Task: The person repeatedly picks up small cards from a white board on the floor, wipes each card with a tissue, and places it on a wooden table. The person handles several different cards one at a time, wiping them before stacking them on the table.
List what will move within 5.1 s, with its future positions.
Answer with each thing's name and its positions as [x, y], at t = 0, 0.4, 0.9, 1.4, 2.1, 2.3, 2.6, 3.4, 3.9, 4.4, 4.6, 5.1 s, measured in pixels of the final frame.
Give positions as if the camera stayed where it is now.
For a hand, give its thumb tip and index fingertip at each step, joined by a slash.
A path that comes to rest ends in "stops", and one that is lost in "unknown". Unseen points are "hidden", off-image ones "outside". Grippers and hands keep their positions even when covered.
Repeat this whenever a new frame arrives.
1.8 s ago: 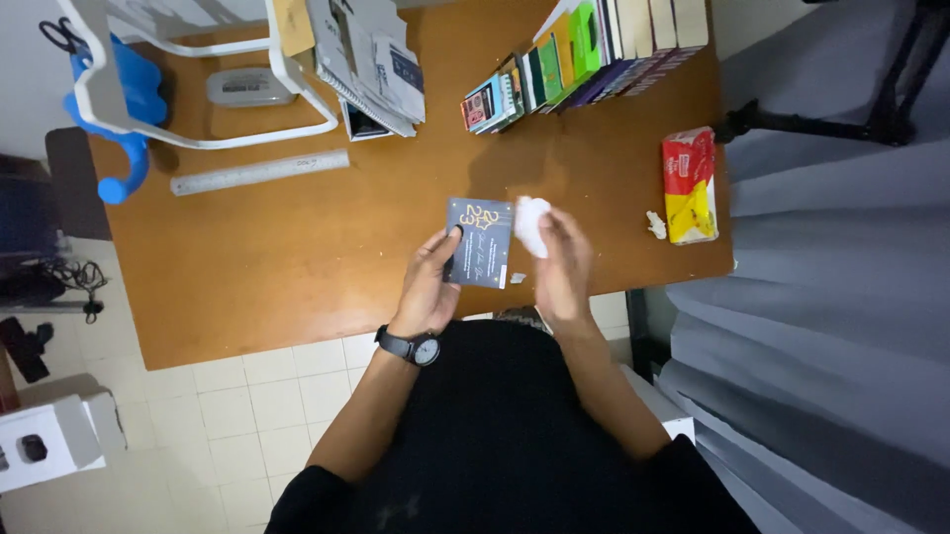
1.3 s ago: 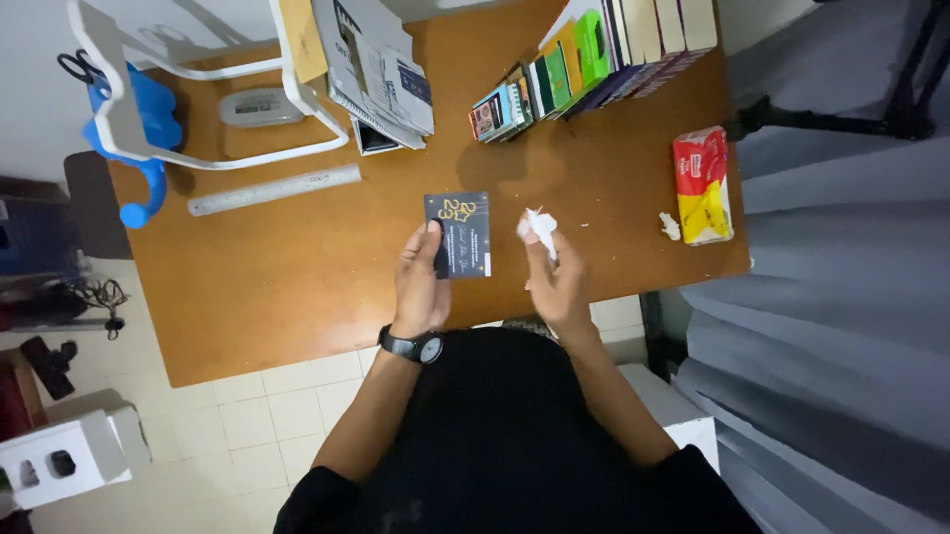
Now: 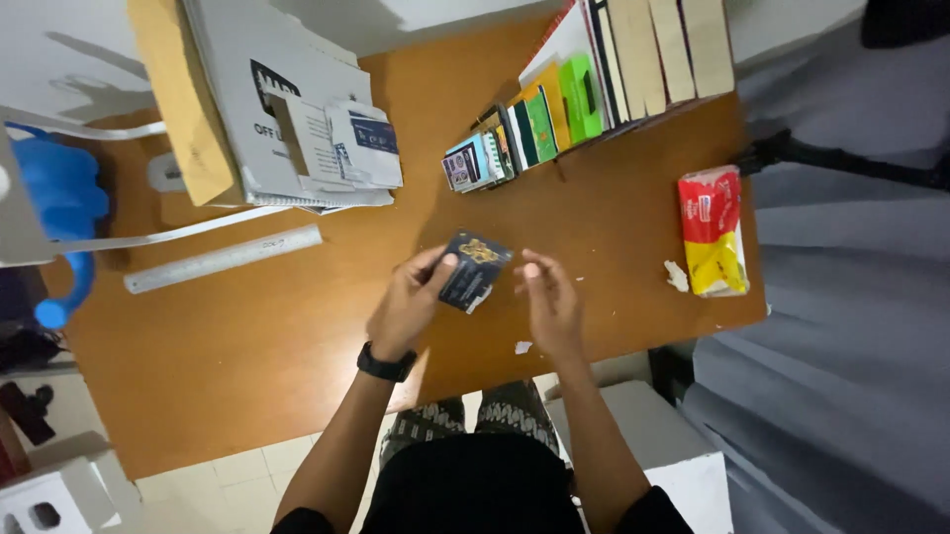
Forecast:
dark card with gold lettering: [473, 271] [513, 235] [556, 169] [541, 140] [539, 130] [537, 130] [536, 129] [531, 135] [522, 135] [517, 127] stops
left hand: [456, 259]/[464, 245] [484, 223]/[494, 223] [499, 190]/[504, 171] [524, 160]/[461, 118] [526, 172]/[469, 111] [528, 174]/[484, 109] stops
right hand: [532, 271]/[525, 254] [553, 243]/[553, 250] [572, 205]/[577, 205] [553, 179]/[556, 178] [551, 173]/[556, 171] [551, 172]/[553, 169] [551, 170]/[552, 167] [548, 174]/[551, 172] [527, 161]/[527, 162] [525, 158]/[526, 152] [525, 159]/[524, 152] [523, 172]/[526, 157]

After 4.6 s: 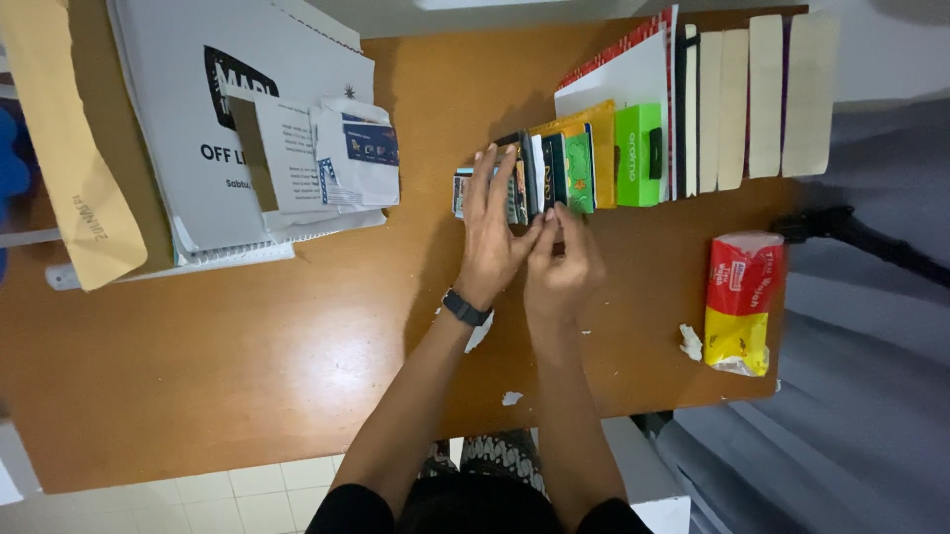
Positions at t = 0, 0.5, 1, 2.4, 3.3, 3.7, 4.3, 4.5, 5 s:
left hand: [541, 216]/[512, 147] [547, 219]/[516, 148] [528, 235]/[488, 176] outside outside outside outside outside outside
right hand: [555, 214]/[555, 206] [551, 230]/[557, 214] [556, 306]/[554, 292] outside outside outside outside outside outside

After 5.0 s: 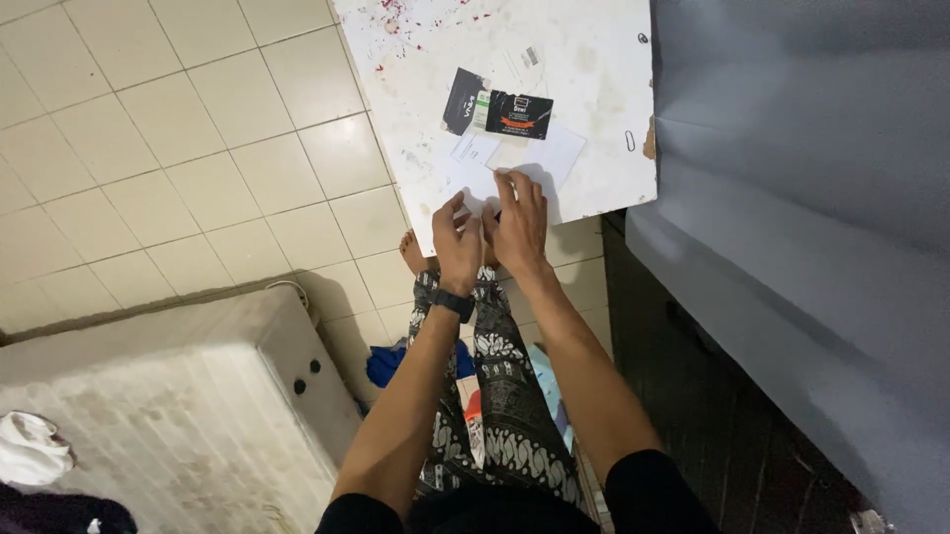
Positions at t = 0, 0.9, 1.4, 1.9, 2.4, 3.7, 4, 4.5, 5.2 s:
purple card with white back: [478, 184] [506, 207] outside outside hidden hidden hidden hidden hidden
left hand: [473, 219]/[459, 194] [461, 242]/[454, 227] [212, 533]/[278, 516] unknown
right hand: [487, 202]/[496, 173] [511, 218]/[519, 218] outside outside unknown

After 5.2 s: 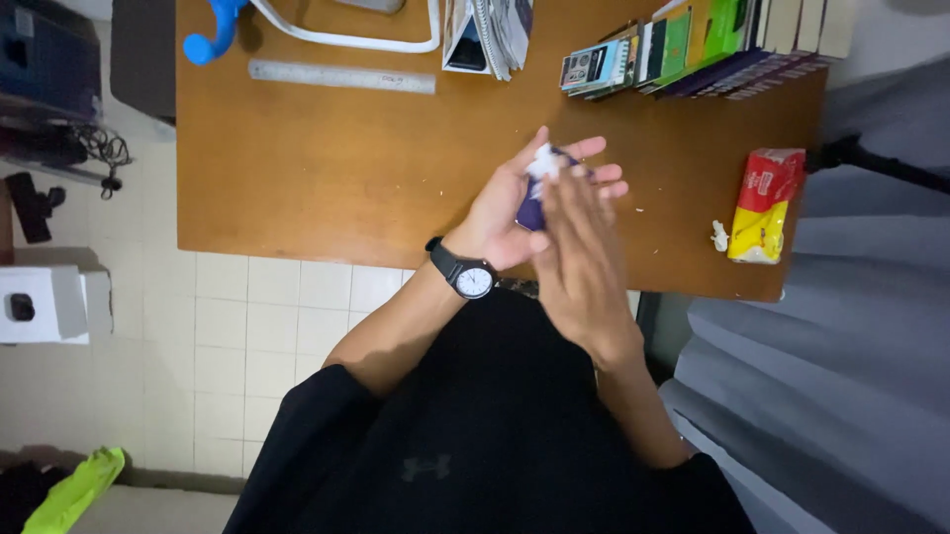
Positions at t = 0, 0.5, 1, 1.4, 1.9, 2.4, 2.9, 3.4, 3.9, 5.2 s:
crumpled white tissue: [545, 163] [516, 197] [592, 203] [578, 244] [531, 184] [567, 180] [592, 200] [553, 217] [582, 218] [490, 202]
purple card with white back: [542, 193] [563, 172] [648, 171] [647, 158] [603, 179] [607, 166] [606, 163] [583, 156] [590, 193] [448, 49]
left hand: [546, 132]/[604, 143] [530, 117]/[574, 132] [565, 148]/[590, 132] [537, 133]/[570, 124] [521, 141]/[567, 150] [513, 145]/[534, 123] [509, 141]/[524, 111] [471, 132]/[485, 101] [533, 182]/[527, 170] [445, 140]/[443, 154]
right hand: [534, 235]/[543, 180] [515, 266]/[514, 212] [562, 209]/[576, 187] [555, 231]/[560, 230] [542, 235]/[528, 201] [569, 202]/[564, 184] [599, 208]/[598, 208] [569, 225]/[565, 209] [564, 197]/[571, 200] [486, 199]/[487, 193]

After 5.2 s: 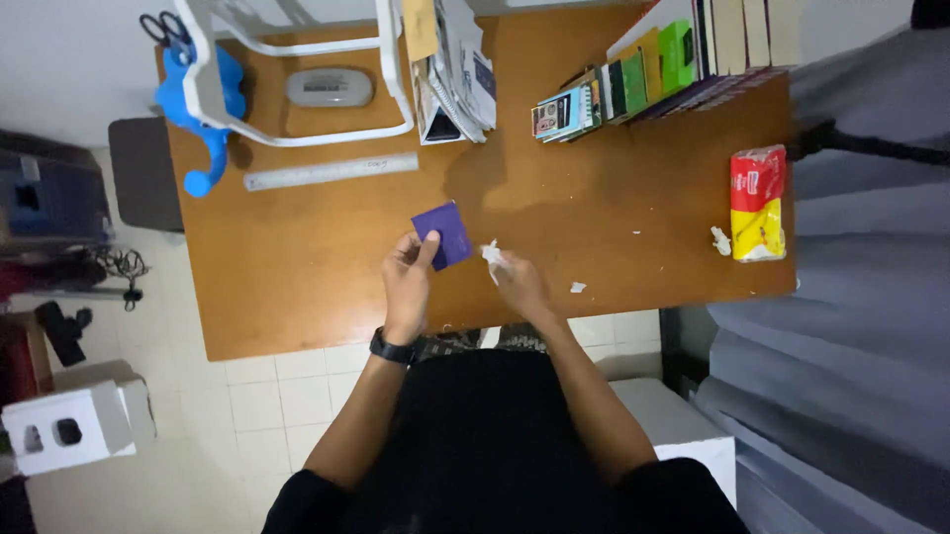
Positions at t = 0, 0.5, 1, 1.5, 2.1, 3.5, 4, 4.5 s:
crumpled white tissue: [494, 260] [475, 257] [457, 255] [457, 255] [457, 255] [457, 255] [457, 255] hidden
purple card with white back: [442, 236] [540, 144] [594, 20] [582, 2] [578, 8] [656, 175] hidden hidden
left hand: [443, 230]/[443, 243] [515, 224]/[510, 226] [541, 146]/[540, 130] [538, 136]/[542, 109] [542, 141]/[543, 118] [571, 411]/[560, 427] unknown
right hand: [490, 263]/[490, 256] [536, 224]/[537, 218] [575, 149]/[575, 154] [563, 114]/[559, 116] [562, 116]/[566, 116] [573, 420]/[565, 417] outside outside

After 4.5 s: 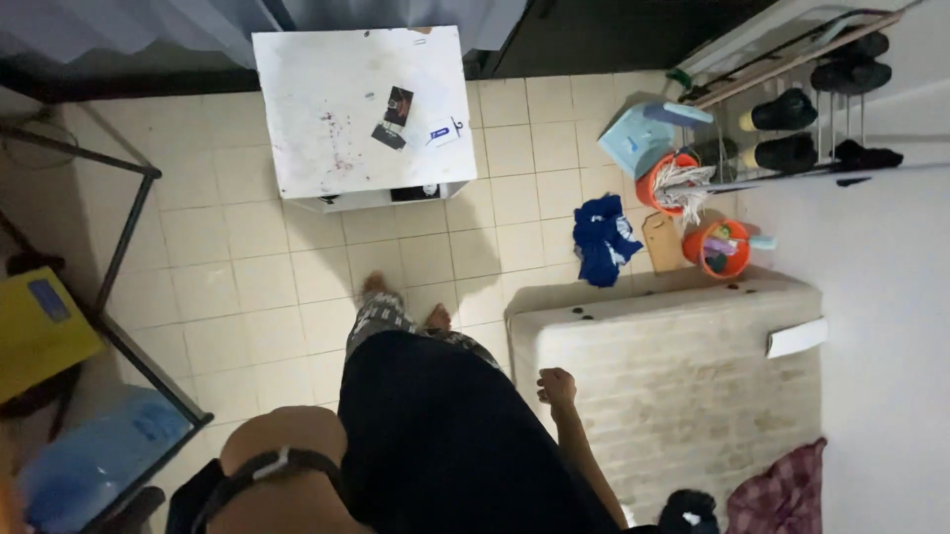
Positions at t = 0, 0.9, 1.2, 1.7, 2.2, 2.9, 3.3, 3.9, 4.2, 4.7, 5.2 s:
black card with orange stripe: [398, 107] [398, 107] [398, 107] [402, 111] [411, 113] [413, 112] [419, 102] stops
white card with green and blue stripes: hidden [395, 123] [395, 123] [395, 123] [396, 119] [398, 115] [409, 111] [431, 109] [449, 174] [417, 393] [265, 420]
left hand: outside [490, 175]/[474, 175] [471, 147]/[447, 146] [441, 137]/[414, 143] [448, 135]/[421, 139] [419, 130]/[403, 129] [410, 127]/[410, 134] [418, 130]/[402, 137] [424, 215]/[415, 148] [392, 405]/[377, 370] [223, 445]/[224, 399]
right hand: [541, 371]/[541, 373] [528, 150]/[517, 137] [471, 113]/[462, 109] [418, 113]/[389, 101] [427, 114]/[406, 97] [425, 116]/[410, 97] [421, 106]/[416, 100] [439, 117]/[434, 116] [492, 177]/[468, 173] [456, 344]/[449, 348] [299, 341]/[294, 348]

